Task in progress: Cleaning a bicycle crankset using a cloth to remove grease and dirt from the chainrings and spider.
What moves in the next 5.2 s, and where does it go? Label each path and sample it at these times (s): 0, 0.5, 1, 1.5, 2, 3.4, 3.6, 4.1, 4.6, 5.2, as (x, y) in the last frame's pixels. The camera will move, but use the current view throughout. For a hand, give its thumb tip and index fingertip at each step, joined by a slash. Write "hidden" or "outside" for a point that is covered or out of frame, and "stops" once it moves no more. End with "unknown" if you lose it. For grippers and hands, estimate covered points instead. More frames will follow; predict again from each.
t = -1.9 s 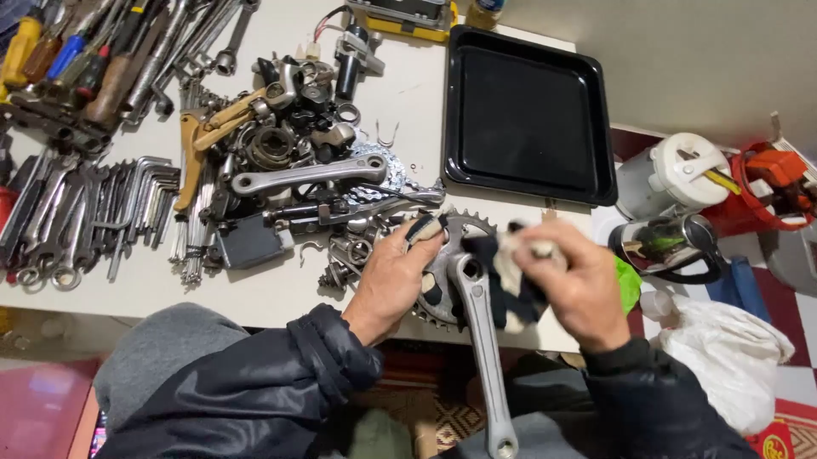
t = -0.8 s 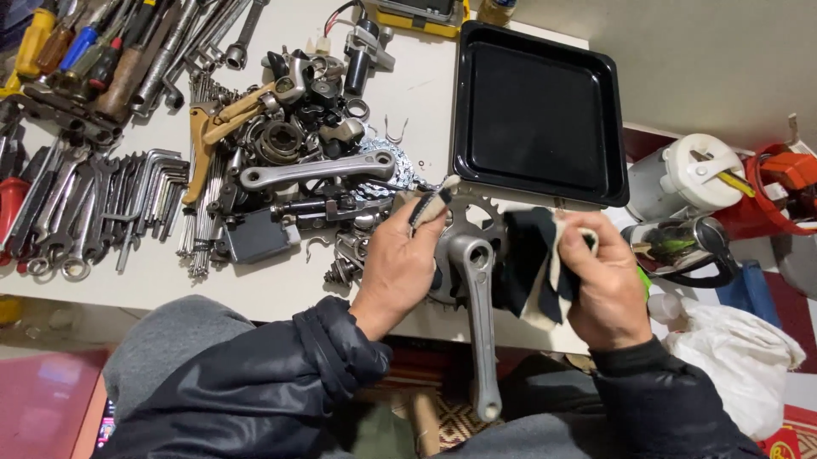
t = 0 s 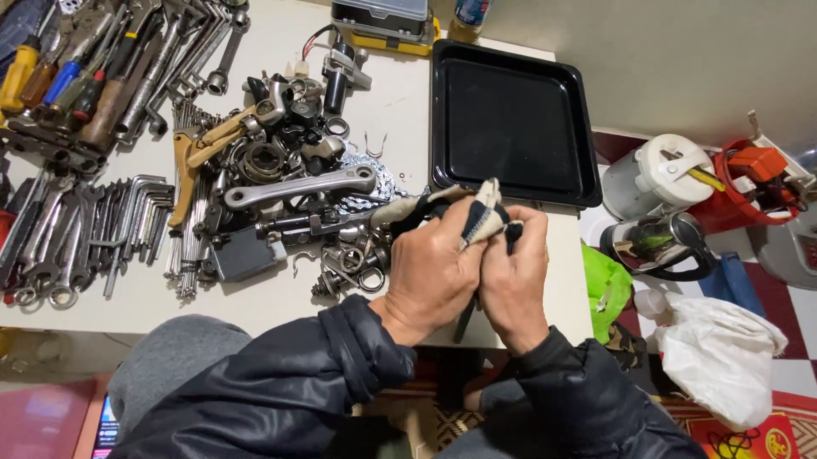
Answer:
silver crankset with chainring: (480, 249) (489, 239) (479, 220) (473, 206) (473, 203) (452, 225) (452, 226) (452, 232) (455, 238) (467, 242)
black and cream striped cloth: (475, 217) (485, 218) (472, 203) (468, 201) (467, 208) (485, 217) (464, 227) (464, 217) (468, 221) (497, 238)
left hand: (482, 233)/(486, 200) (496, 238)/(496, 202) (478, 210)/(483, 176) (463, 216)/(466, 177) (441, 166)/(461, 199) (442, 225)/(442, 240) (444, 224)/(446, 238) (447, 232)/(448, 247) (443, 238)/(447, 255) (454, 241)/(455, 255)
right hand: (501, 238)/(501, 217) (511, 228)/(513, 209) (496, 211)/(503, 195) (482, 222)/(511, 187) (483, 227)/(515, 188) (534, 204)/(527, 196) (466, 259)/(474, 210) (474, 233)/(472, 216) (470, 219)/(477, 217) (496, 225)/(496, 238)

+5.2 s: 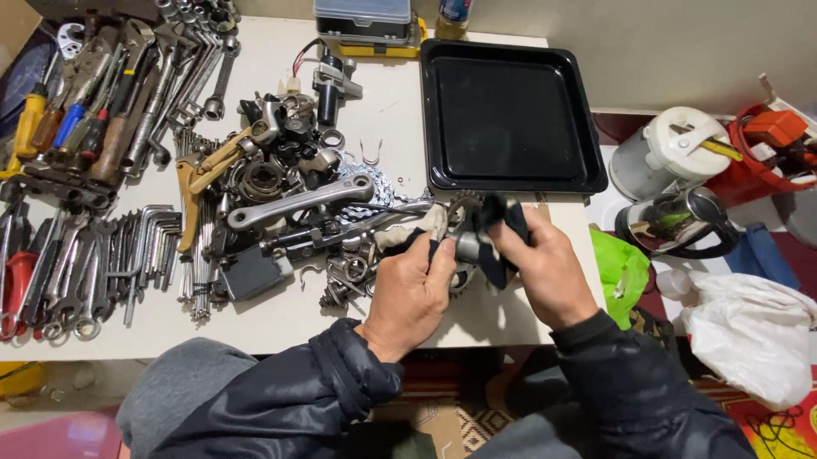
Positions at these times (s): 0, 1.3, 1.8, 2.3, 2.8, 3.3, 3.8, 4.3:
silver crankset with chainring: (465, 244) (464, 240) (455, 243) (455, 249) (445, 246) stops
black and cream striped cloth: (495, 236) (486, 245) (474, 250) (477, 267) (481, 270) (485, 270) (475, 269) (478, 264)
left hand: (451, 243)/(455, 257) (451, 253)/(456, 265) (437, 246)/(446, 257) (429, 244)/(437, 264) (414, 240)/(418, 264) (420, 241)/(421, 264) (417, 245)/(417, 274) (424, 252)/(428, 274)
right hand: (494, 223)/(495, 236) (491, 240)/(489, 249) (486, 252)/(474, 241) (473, 267)/(473, 245) (485, 267)/(487, 249) (492, 271)/(492, 254) (467, 266)/(469, 245) (469, 250)/(468, 247)

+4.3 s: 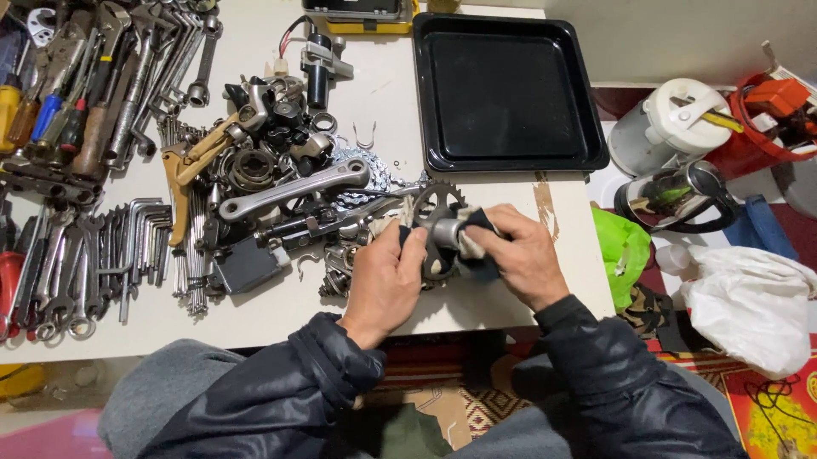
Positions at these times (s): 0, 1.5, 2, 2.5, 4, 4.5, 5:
black and cream striped cloth: (475, 246) (442, 259) (452, 248) (472, 236) (425, 224) (429, 228) (457, 244)
left hand: (420, 235)/(424, 258) (424, 235)/(430, 259) (423, 238)/(433, 259) (433, 246)/(442, 263) (448, 262)/(435, 218) (446, 267)/(441, 223) (446, 267)/(445, 224)
right hand: (466, 232)/(464, 229) (442, 248)/(439, 220) (452, 255)/(433, 247) (497, 195)/(492, 195) (457, 249)/(461, 220) (471, 237)/(473, 236) (488, 238)/(477, 220)

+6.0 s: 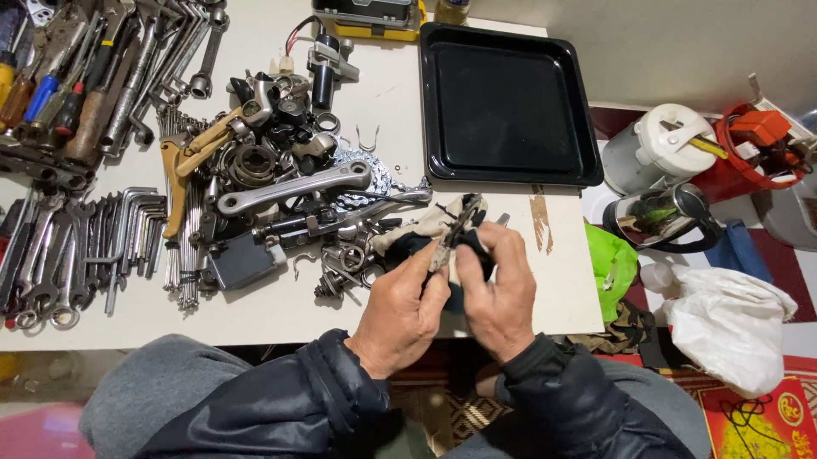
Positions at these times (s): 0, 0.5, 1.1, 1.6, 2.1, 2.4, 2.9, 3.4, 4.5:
silver crankset with chainring: (457, 233) (451, 244) (436, 241) (430, 242) (432, 245) (430, 248) (431, 227) (424, 230) (407, 225)
black and cream striped cloth: (444, 238) (463, 256) (443, 261) (445, 252) (458, 245) (465, 232) (508, 233) (541, 273) (509, 260)
left hand: (441, 274)/(448, 235) (436, 261)/(443, 238) (416, 243)/(426, 260) (409, 247)/(419, 262) (409, 255)/(417, 271) (409, 259)/(420, 265) (394, 224)/(414, 231) (366, 217)/(382, 209) (350, 205)/(360, 197)
right hand: (466, 251)/(470, 241) (503, 238)/(492, 220) (462, 244)/(466, 214) (447, 240)/(464, 215) (466, 238)/(474, 211) (484, 230)/(491, 208) (516, 203)/(531, 190) (537, 228)/(543, 249) (537, 198)/(523, 245)

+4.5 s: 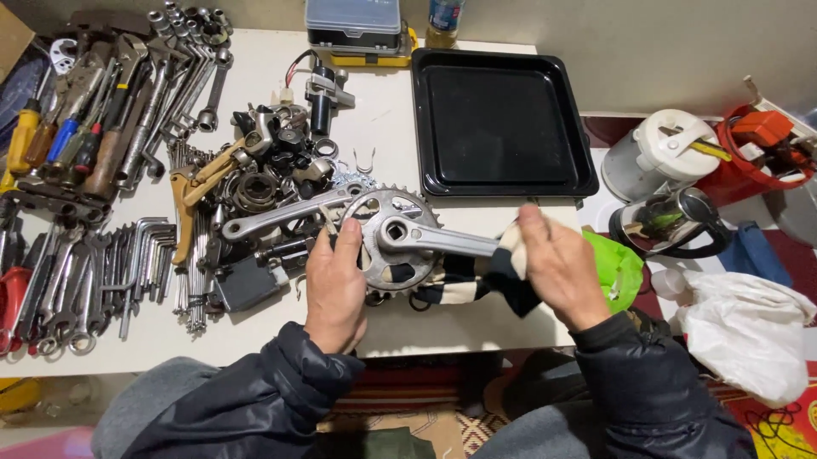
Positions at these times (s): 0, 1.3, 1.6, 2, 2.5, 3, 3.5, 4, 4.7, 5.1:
silver crankset with chainring: (402, 237) (413, 250) (412, 248) (415, 245) (414, 243) (392, 232) (400, 226) (411, 251) (396, 223) (407, 227)
black and cream striped cloth: (503, 268) (457, 320) (469, 271) (468, 290) (468, 270) (478, 268) (500, 264) (505, 250) (530, 234) (516, 208)
left hand: (346, 220)/(357, 213) (387, 216)/(404, 232) (370, 222)/(381, 245) (365, 225)/(381, 247) (369, 215)/(380, 238) (340, 219)/(352, 224) (345, 201)/(361, 214) (355, 252)/(358, 256) (346, 231)/(350, 226) (361, 228)/(349, 232)
right hand: (528, 207)/(519, 253) (454, 316)/(472, 301) (491, 282)/(486, 265) (481, 282)/(490, 269) (489, 276)/(486, 245) (487, 246)/(496, 236) (522, 194)/(524, 245) (558, 211)/(558, 229) (594, 180)/(565, 184) (545, 195)/(538, 171)

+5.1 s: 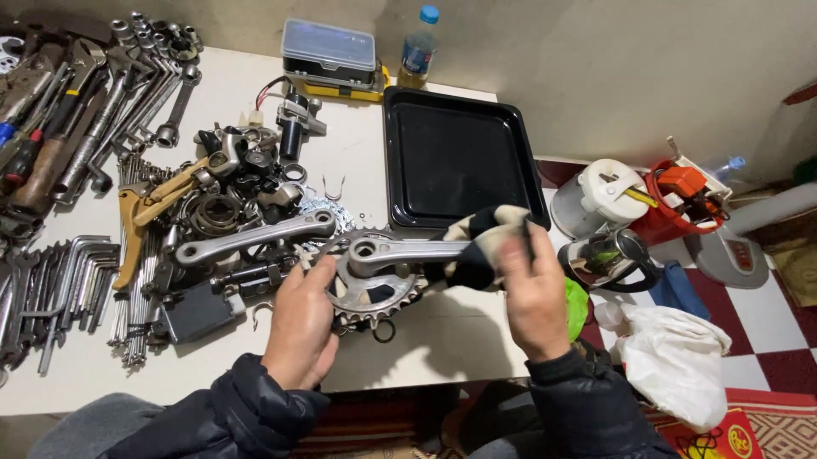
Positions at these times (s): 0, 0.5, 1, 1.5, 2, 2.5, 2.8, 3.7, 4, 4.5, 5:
silver crankset with chainring: (377, 261) (372, 258) (361, 248) (381, 275) (386, 283) (386, 280) (388, 280) (381, 281) (383, 282) (384, 269) (378, 261)
black and cream striped cloth: (483, 249) (487, 279) (497, 264) (421, 319) (407, 334) (421, 331) (412, 312) (414, 312) (413, 312) (398, 324) (418, 289)
left hand: (331, 262)/(316, 263) (308, 261)/(318, 255) (310, 241)/(311, 231) (341, 245)/(327, 238) (352, 259)/(363, 270) (348, 255)/(359, 261) (352, 259)/(361, 268) (353, 258)/(358, 272) (359, 259)/(363, 273) (370, 271)/(377, 283) (372, 270)/(377, 275)
right hand: (510, 238)/(503, 214) (540, 227)/(508, 232) (560, 222)/(524, 211) (447, 306)/(427, 276) (426, 312)/(440, 309) (440, 312)/(462, 309) (416, 296)/(428, 270) (420, 290)/(417, 266) (420, 277)/(410, 261) (395, 286)/(403, 275) (466, 228)/(441, 238)

